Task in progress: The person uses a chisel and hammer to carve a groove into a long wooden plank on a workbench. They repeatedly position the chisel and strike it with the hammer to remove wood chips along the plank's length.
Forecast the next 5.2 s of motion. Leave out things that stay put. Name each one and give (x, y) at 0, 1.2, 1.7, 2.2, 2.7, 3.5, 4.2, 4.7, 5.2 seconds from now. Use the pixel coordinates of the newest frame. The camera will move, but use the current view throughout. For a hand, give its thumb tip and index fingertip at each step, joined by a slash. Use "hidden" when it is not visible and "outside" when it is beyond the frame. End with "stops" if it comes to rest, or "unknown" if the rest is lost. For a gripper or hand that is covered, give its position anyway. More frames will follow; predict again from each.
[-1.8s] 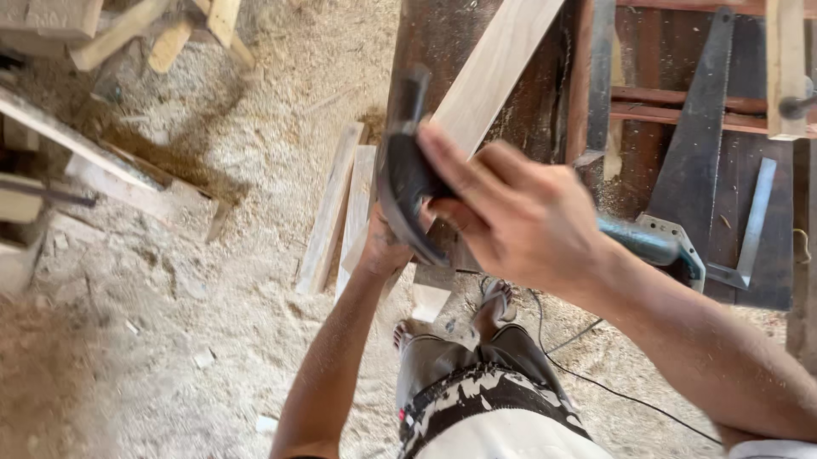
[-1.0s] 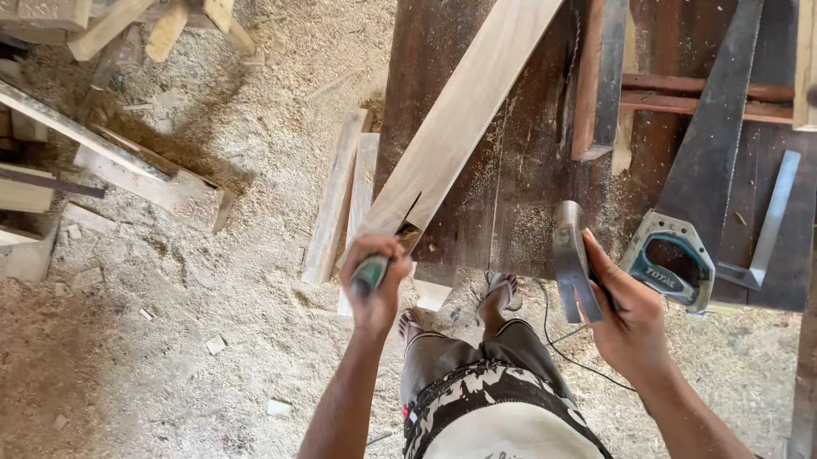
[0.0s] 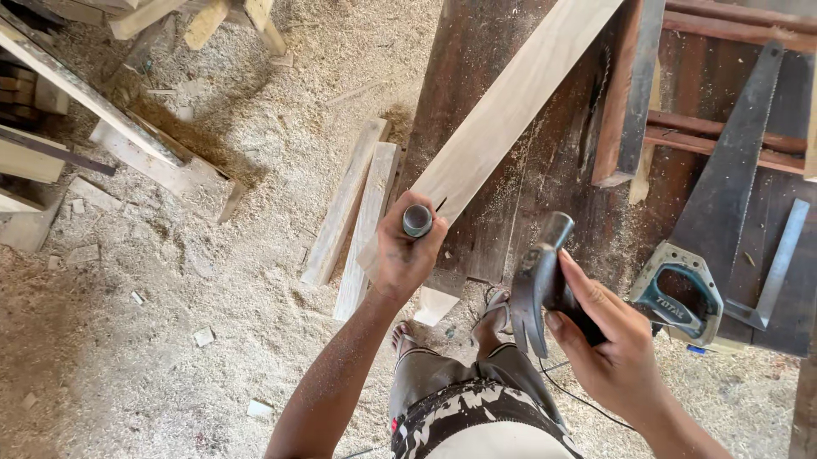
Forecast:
claw hammer with black handle: (562, 296) (468, 195) (581, 325) (510, 243) (512, 188) (593, 211) (562, 179) (586, 134) (536, 188)
green-handled chisel: (416, 222) (416, 216) (338, 310) (355, 305) (412, 285) (387, 234) (451, 204) stops
left hand: (439, 217)/(430, 220) (444, 217)/(439, 195) (361, 305)/(332, 281) (388, 291)/(357, 258) (431, 289)/(396, 266) (415, 238)/(408, 235) (467, 207)/(463, 208) (467, 210)/(467, 206) (482, 232)/(464, 200)
right hand: (550, 320)/(564, 257) (477, 220)/(465, 165) (566, 297)/(579, 247) (513, 192)/(506, 192) (488, 162)/(494, 155) (574, 186)/(553, 175) (565, 208)/(544, 142) (571, 189)/(570, 67) (496, 230)/(461, 160)

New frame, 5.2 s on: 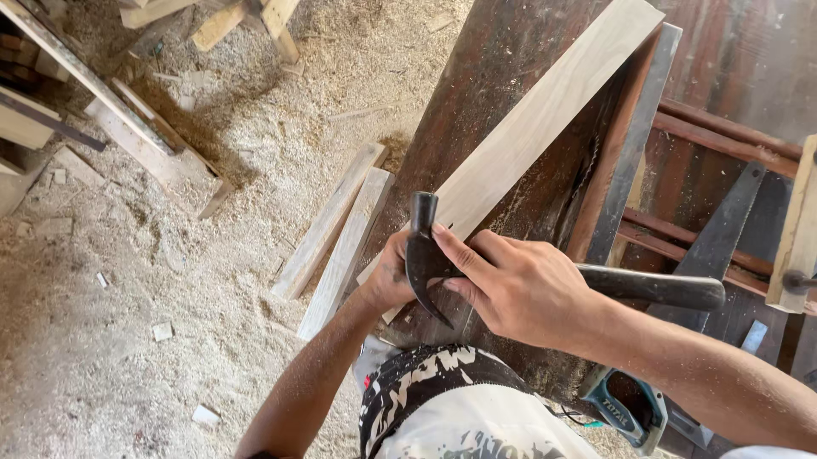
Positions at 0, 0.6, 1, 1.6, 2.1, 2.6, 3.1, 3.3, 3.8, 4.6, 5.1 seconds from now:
claw hammer with black handle: (498, 268) (477, 249) (576, 265) (566, 273) (553, 297) (533, 317) (504, 291) (490, 275) (554, 241) (501, 279) (514, 275)
green-handled chisel: (420, 251) (415, 245) (425, 276) (419, 262) (421, 266) (427, 277) (424, 269) (422, 266) (399, 311) hidden hidden
left hand: (447, 287)/(436, 251) (447, 274)/(446, 258) (446, 284)/(444, 285) (442, 268)/(441, 267) (441, 275)/(440, 274) (438, 282)/(442, 279) (457, 294)/(454, 268) (445, 310)/(451, 279) (429, 309)/(429, 305) (448, 289)/(443, 268) (443, 268)/(437, 251)
right hand: (454, 297)/(434, 225) (473, 271)/(459, 211) (569, 301)/(586, 228) (544, 306)/(560, 222) (530, 339)/(553, 243) (512, 366)/(534, 262) (455, 303)/(441, 236) (458, 304)/(458, 230) (536, 268)/(547, 200) (466, 298)/(462, 222) (468, 284)/(459, 220)

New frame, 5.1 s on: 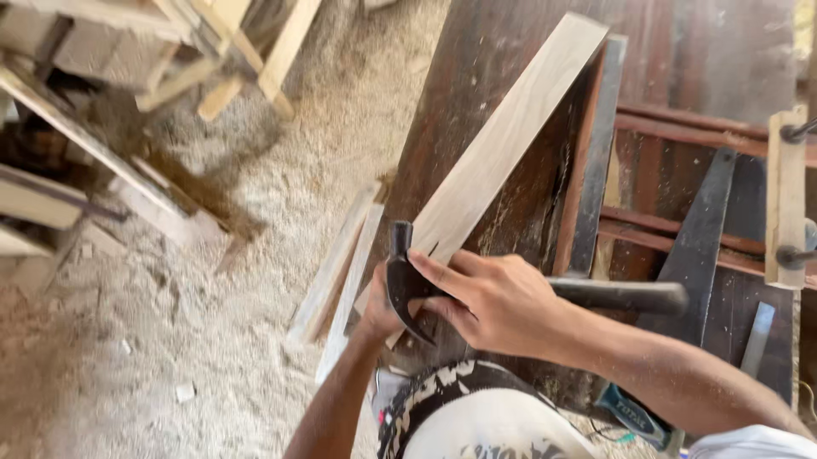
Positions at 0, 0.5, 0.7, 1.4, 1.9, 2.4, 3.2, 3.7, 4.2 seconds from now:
claw hammer with black handle: (472, 287) (450, 290) (439, 299) (493, 272) (477, 285) (480, 273) (521, 256) (528, 333) (528, 335)
green-handled chisel: hidden (377, 312) (372, 313) (355, 316) (398, 284) (399, 323) (400, 391) (431, 315) (435, 313)
left hand: (423, 288)/(415, 273) (405, 312)/(407, 298) (391, 280)/(408, 277) (383, 315)/(379, 306) (429, 284)/(423, 280) (443, 307)/(435, 272) (419, 385)/(415, 381) (436, 328)/(412, 276) (442, 328)/(427, 284)
right hand: (433, 301)/(412, 242) (433, 313)/(413, 242) (427, 326)/(407, 254) (483, 292)/(475, 229) (462, 313)/(454, 238) (416, 306)/(388, 241) (510, 273)/(507, 217) (513, 338)/(519, 307) (516, 341)/(529, 313)

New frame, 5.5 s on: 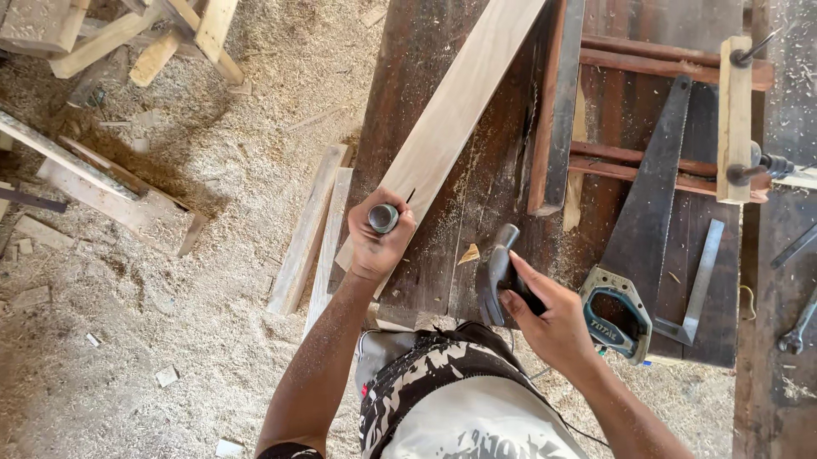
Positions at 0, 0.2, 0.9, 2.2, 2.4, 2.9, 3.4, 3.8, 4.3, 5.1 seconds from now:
claw hammer with black handle: (521, 287) (520, 274) (452, 213) (518, 246) (510, 271) (518, 267) (525, 291) stops
green-handled chisel: (383, 219) (388, 219) hidden (341, 288) (406, 283) (430, 278) (422, 268) (433, 254) (432, 267) (272, 305)
small tan wood chip: (468, 254) (468, 254) (468, 254) (468, 254) (468, 254) (468, 254) (468, 254) (474, 269) (480, 288) (373, 299)
thin wood sliver: hidden hidden hidden hidden hidden hidden hidden hidden (384, 279) (390, 152)
left hand: (406, 212)/(402, 215) (408, 212)/(406, 216) (334, 250)/(323, 226) (367, 274)/(365, 270) (415, 295)/(398, 259) (440, 287)/(434, 264) (430, 270)/(408, 232) (441, 263)/(409, 232) (438, 276)/(428, 265) (294, 298)/(284, 279)
right hand: (502, 295)/(513, 250) (504, 289)/(509, 240) (437, 227)/(426, 160) (505, 249)/(511, 209) (499, 279)/(511, 251) (509, 281)/(524, 251) (492, 271)/(496, 247) (475, 267)/(463, 252) (486, 275)/(477, 273) (379, 302)/(386, 309)

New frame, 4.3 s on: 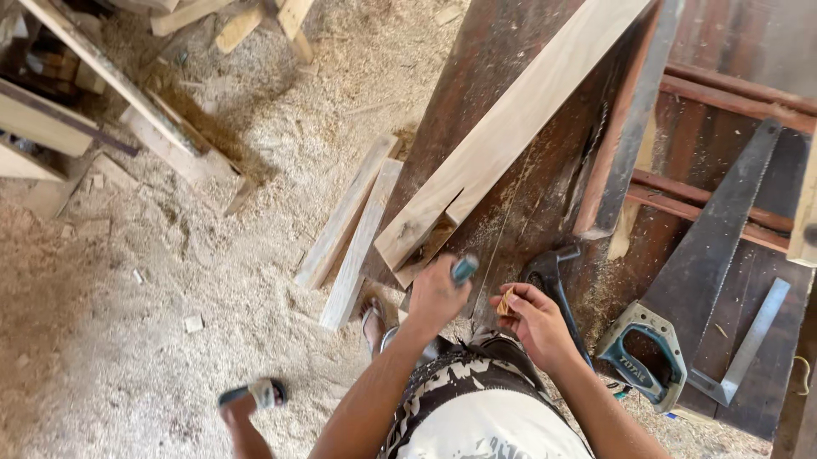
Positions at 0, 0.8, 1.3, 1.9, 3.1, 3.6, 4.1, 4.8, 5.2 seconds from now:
claw hammer with black handle: (564, 306) (564, 306) (564, 306) (564, 306) (561, 338) (520, 386) (440, 418) (422, 381) (386, 333)
green-handled chisel: (461, 272) (300, 271) (352, 260) (347, 274) (257, 232) (324, 197) (338, 184) (387, 224) (386, 229)
long pale notched plank: (513, 117) (513, 117) (466, 140) (476, 154) (429, 143) stops
small tan wood chip: (506, 303) (392, 288) (546, 44) hidden hidden hidden hidden hidden hidden
thin wood sliver: (411, 273) (450, 147) outside hidden hidden hidden hidden hidden hidden
left hand: (465, 282)/(457, 269) (322, 270)/(316, 249) (367, 276)/(347, 232) (368, 294)/(360, 284) (264, 254)/(270, 233) (343, 203)/(337, 181) (332, 196)/(358, 183) (401, 249)/(402, 230) (404, 252)/(401, 233)
right hand: (514, 293)/(505, 289) (400, 295)/(405, 303) (579, 121)/(526, 120) (400, 310)/(404, 319) (527, 313)/(551, 303) (507, 328)/(518, 330) (460, 381)/(464, 366) (374, 373)/(417, 345) (316, 315)/(376, 267)

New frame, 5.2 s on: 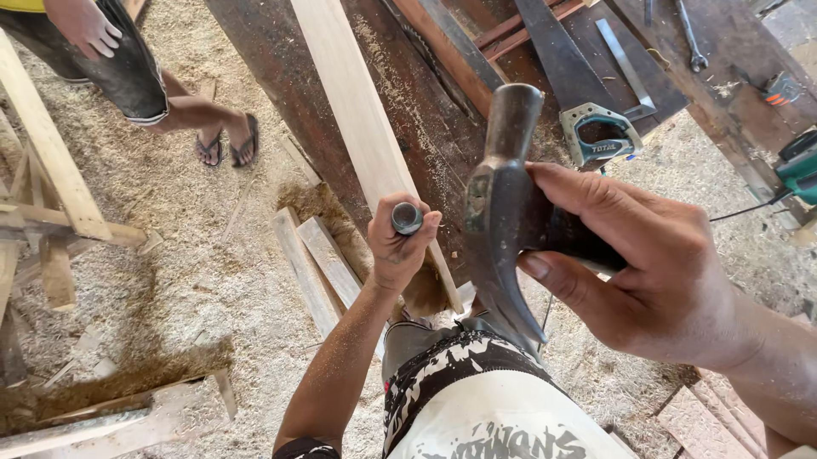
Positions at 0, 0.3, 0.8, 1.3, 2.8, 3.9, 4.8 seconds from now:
claw hammer with black handle: (555, 229) (492, 224) (480, 217) (505, 234) (539, 245) (489, 258) (544, 241)
green-handled chisel: (406, 219) hidden hidden hidden (406, 237) (402, 242) (415, 230)
left hand: (437, 216)/(419, 208) (438, 229)/(421, 211) (443, 229)/(435, 202) (444, 234)/(441, 196) (428, 240)/(422, 234) (436, 244)/(428, 225) (436, 230)/(431, 226)
right hand: (532, 258)/(528, 177) (456, 240)/(444, 177) (452, 225)/(449, 149) (452, 235)/(445, 176) (518, 272)/(515, 209) (458, 258)/(444, 197) (524, 265)/(524, 201)

